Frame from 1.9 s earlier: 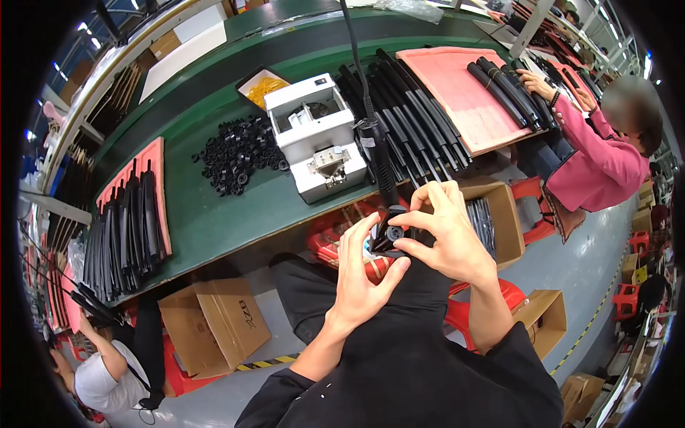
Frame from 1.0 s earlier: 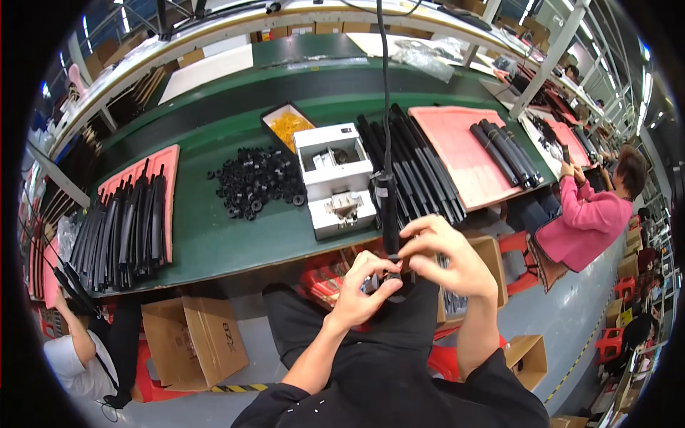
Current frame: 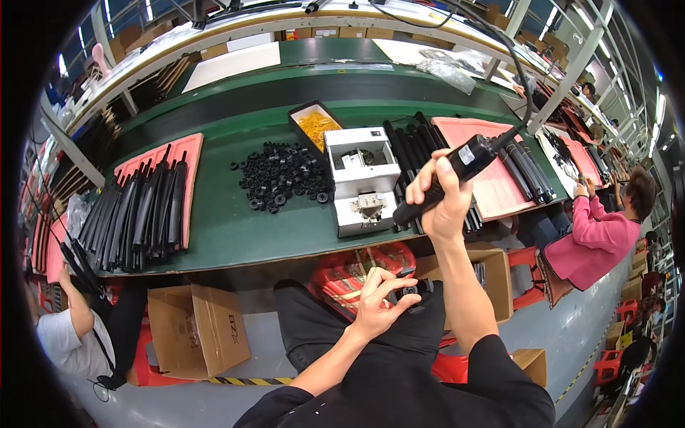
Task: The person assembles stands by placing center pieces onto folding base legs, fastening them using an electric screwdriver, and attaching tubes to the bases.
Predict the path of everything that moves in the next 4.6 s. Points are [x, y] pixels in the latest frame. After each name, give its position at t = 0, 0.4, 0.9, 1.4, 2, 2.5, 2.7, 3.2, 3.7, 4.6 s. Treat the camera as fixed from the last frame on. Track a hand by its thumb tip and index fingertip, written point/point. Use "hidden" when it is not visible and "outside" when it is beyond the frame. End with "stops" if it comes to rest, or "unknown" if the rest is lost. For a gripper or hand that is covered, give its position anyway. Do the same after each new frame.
black electric screwdriver: [447, 178] [405, 163] [401, 165] [445, 180] [404, 166] [402, 167] [413, 169] [504, 239] [490, 245] [497, 221]
round black center piece: [410, 292] [407, 289] [407, 289] [407, 286] [408, 287] [408, 286] [407, 285] [411, 279] [411, 280] [418, 272]
left hand: [418, 298]/[413, 282] [414, 296]/[410, 279] [414, 297]/[411, 279] [414, 297]/[410, 277] [415, 297]/[410, 277] [416, 295]/[411, 276] [414, 294]/[409, 275] [420, 288]/[415, 268] [418, 288]/[414, 268] [425, 281]/[418, 264]
right hand: [440, 160]/[432, 152] [388, 152]/[388, 149] [377, 158]/[382, 155] [413, 170]/[414, 164] [385, 154]/[387, 155] [376, 160]/[381, 167] [384, 167]/[391, 163] [484, 250]/[476, 216] [460, 256]/[465, 222] [555, 238]/[512, 189]

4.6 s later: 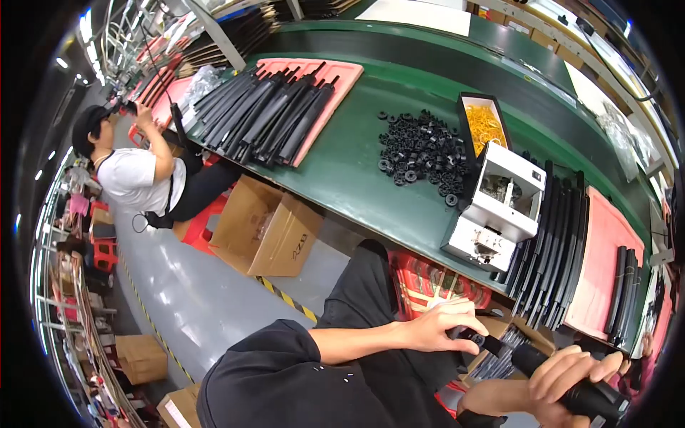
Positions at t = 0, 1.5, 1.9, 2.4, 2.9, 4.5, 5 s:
black electric screwdriver: [562, 381] [577, 284] [539, 243] [539, 243] [546, 248] [552, 404] [557, 400]
black folding stand base: [462, 336] [472, 329] [468, 318] [463, 323] [460, 326] hidden [460, 342]
round black center piece: [477, 339] [470, 336] [466, 330] [462, 335] [461, 335] hidden [469, 346]
left hand: [475, 351]/[483, 333] [469, 347]/[480, 328] [465, 343]/[475, 321] [461, 347]/[471, 327] [460, 347]/[470, 328] unknown
right hand: outside/[597, 365] [617, 307]/[605, 237] [562, 233]/[541, 217] [565, 243]/[539, 202] [559, 234]/[541, 201] [561, 414]/[569, 375] [559, 408]/[570, 370]

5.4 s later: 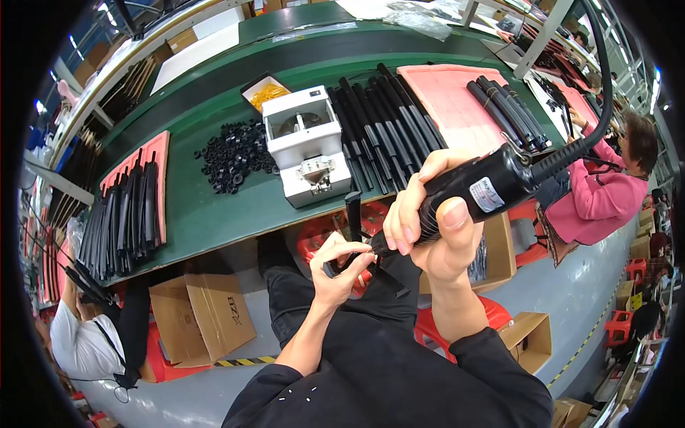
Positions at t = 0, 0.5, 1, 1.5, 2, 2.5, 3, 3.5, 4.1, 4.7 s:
black electric screwdriver: [460, 199] [455, 196] [412, 200] [467, 290] [459, 324] [464, 276] [442, 242] [453, 293] [437, 274] [421, 159]
black folding stand base: [362, 250] [364, 251] [359, 253] [357, 264] [357, 265] [357, 256] [353, 252] [357, 263] [359, 256] [374, 248]
left hand: [374, 259]/[369, 246] [373, 258]/[368, 238] [371, 259]/[363, 239] [365, 265]/[361, 249] [362, 266]/[360, 249] [361, 261]/[356, 243] [359, 261]/[356, 242] [362, 266]/[359, 249] [362, 262]/[358, 245] [364, 253]/[359, 234]
right hand: [452, 204]/[427, 169] [433, 197]/[422, 159] [359, 218]/[372, 188] [500, 290]/[448, 223] [489, 329]/[434, 270] [493, 279]/[450, 236] [484, 252]/[460, 214] [431, 286]/[430, 260] [399, 280]/[408, 261] [412, 181]/[428, 156]

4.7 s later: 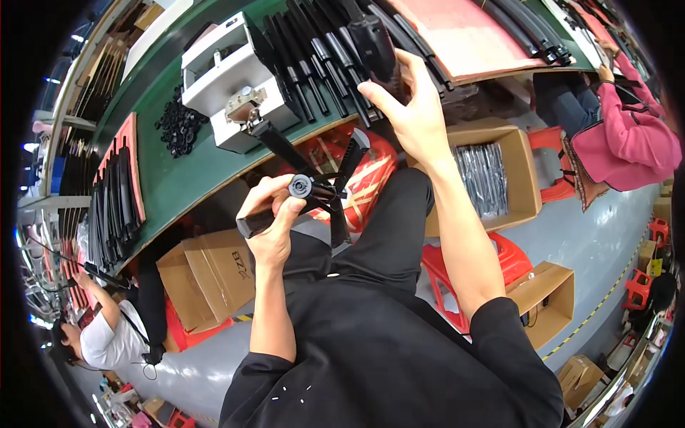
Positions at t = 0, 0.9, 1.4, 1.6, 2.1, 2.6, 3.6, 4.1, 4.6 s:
black electric screwdriver: [380, 62] [363, 69] stops
black folding stand base: [316, 193] [317, 165] [325, 171] [324, 175] [315, 181] [321, 180] [302, 203] [241, 271] [201, 290]
round black center piece: [301, 186] [297, 185] [305, 185] [315, 170] [315, 160] [312, 161] [298, 190] [238, 272] hidden
left hand: [304, 201]/[291, 177] [299, 191]/[293, 179] [302, 191]/[299, 174] [302, 185]/[306, 162] [303, 177]/[304, 157] [308, 178]/[305, 155] [318, 231]/[258, 150] [274, 305]/[237, 248] [158, 290]/[155, 283]
right hand: [364, 92]/[388, 57] [386, 266]/[376, 257] [385, 268]/[378, 264] [412, 279]/[403, 272] [395, 268]/[399, 255] [435, 204]/[436, 203] [337, 223]/[339, 158] [276, 256]/[254, 222] [262, 292]/[241, 254]

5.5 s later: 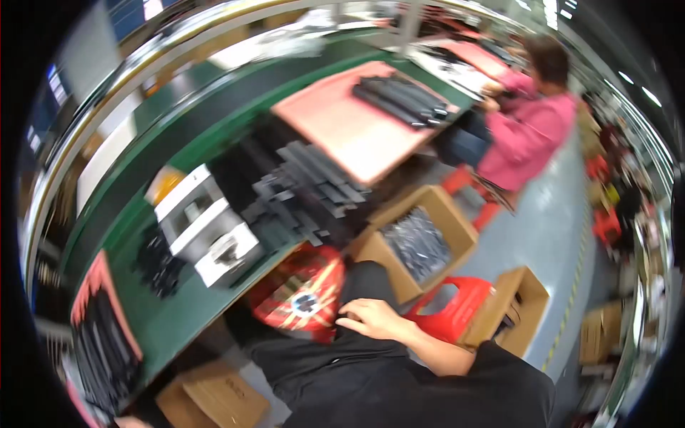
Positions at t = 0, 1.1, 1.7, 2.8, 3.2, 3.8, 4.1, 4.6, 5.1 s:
banded black folded legs: [387, 108] [387, 108] [387, 108] [387, 108] [374, 106] [340, 140] stops
banded black folded legs: [396, 98] [396, 98] [396, 98] [396, 98] [385, 95] [347, 129] stops
banded black folded legs: hidden [405, 96] [405, 96] [405, 96] [405, 96] [405, 96] [401, 93] [370, 117] [372, 120]
left hand: [130, 277]/[147, 282] [234, 306]/[251, 306] [254, 358]/[273, 354] [256, 331]/[233, 341] stops
right hand: [342, 323]/[344, 312] [358, 288]/[362, 271] [338, 284]/[346, 278] [416, 150]/[421, 139] [394, 121]/[406, 104] [350, 150]/[360, 137] [415, 117]/[421, 92] [390, 138]/[393, 120] [414, 113]/[431, 98]

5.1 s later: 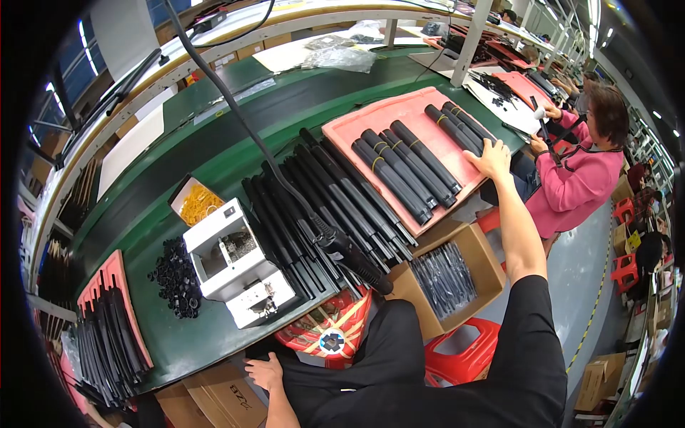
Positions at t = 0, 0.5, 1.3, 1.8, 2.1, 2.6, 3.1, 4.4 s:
banded black folded legs: [426, 157] [426, 157] [407, 152] [415, 158] stops
banded black folded legs: [457, 131] [437, 145] [426, 153] stops
banded black folded legs: [473, 124] [473, 124] [473, 124] [472, 127] [457, 133] [449, 290] [355, 403] [378, 389]
left hand: [269, 356]/[245, 362] [269, 356]/[246, 362] [268, 353]/[244, 359] [267, 354]/[246, 361] [269, 352]/[247, 359] [274, 364]/[259, 363] [281, 358]/[281, 347] [158, 321]/[168, 297]
right hand: [469, 156]/[488, 141] [454, 171]/[460, 151] [414, 196]/[430, 162] [482, 149]/[501, 138] [470, 158]/[483, 145] [413, 338]/[412, 317] [368, 421]/[367, 418] [399, 422]/[384, 414]

